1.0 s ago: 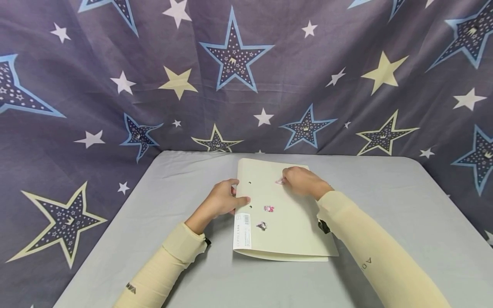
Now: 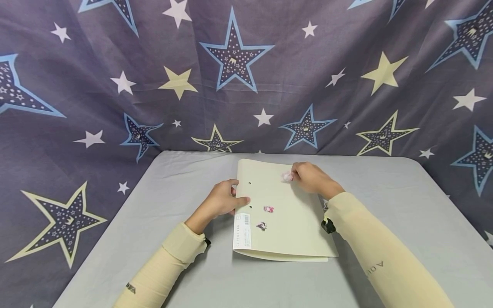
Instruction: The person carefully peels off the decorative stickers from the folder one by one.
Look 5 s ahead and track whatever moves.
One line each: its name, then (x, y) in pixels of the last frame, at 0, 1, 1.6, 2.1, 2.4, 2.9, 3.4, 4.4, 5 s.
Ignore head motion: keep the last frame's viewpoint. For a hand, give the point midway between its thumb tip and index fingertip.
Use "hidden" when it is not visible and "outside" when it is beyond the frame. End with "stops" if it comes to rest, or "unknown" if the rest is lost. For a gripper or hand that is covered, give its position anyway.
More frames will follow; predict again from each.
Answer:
pink and purple cartoon sticker: (287, 177) (300, 175) (304, 172) (307, 170) (315, 168) (325, 172) (334, 177) (325, 185) (324, 184)
right hand: (287, 175) (299, 174) (303, 172) (307, 171) (316, 170) (327, 174) (335, 178) (322, 185) (319, 190)

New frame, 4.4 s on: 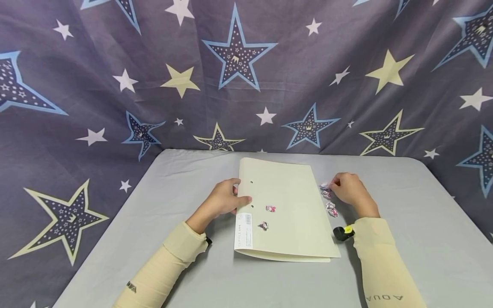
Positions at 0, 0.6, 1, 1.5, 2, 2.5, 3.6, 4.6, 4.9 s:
right hand: (325, 185) (321, 190) (320, 189) (308, 189) (292, 192) (284, 193) (270, 205) (268, 209) (269, 210)

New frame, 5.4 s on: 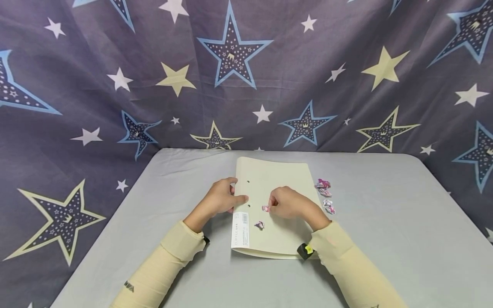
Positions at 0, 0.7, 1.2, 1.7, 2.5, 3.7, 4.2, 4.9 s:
pink and white cartoon sticker: (266, 209) (266, 209) (265, 209) (265, 207) (266, 207) (298, 188) (313, 188) (325, 190)
right hand: (265, 209) (266, 209) (266, 209) (266, 208) (267, 206) (299, 187) (315, 186) (327, 189)

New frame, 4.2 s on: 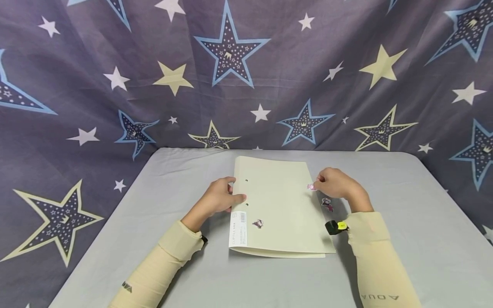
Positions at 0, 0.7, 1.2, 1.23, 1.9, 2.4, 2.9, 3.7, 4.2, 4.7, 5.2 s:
pink and white cartoon sticker: (311, 187) (323, 188) (322, 191) (322, 191) hidden hidden (324, 191) stops
right hand: (313, 185) (325, 188) (324, 191) (324, 191) (306, 188) (285, 195) (271, 206) (258, 223) (256, 222) (257, 220) (260, 216)

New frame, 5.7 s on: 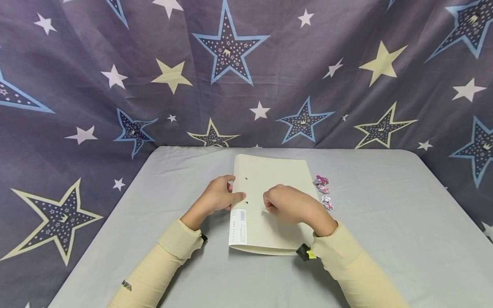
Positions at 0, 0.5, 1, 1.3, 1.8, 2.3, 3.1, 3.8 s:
dark purple cartoon sticker: (267, 210) hidden hidden hidden (324, 181) (328, 183) (322, 186) hidden
right hand: (266, 207) (280, 197) (292, 189) (302, 184) (319, 180) (326, 184) (319, 191) (311, 182)

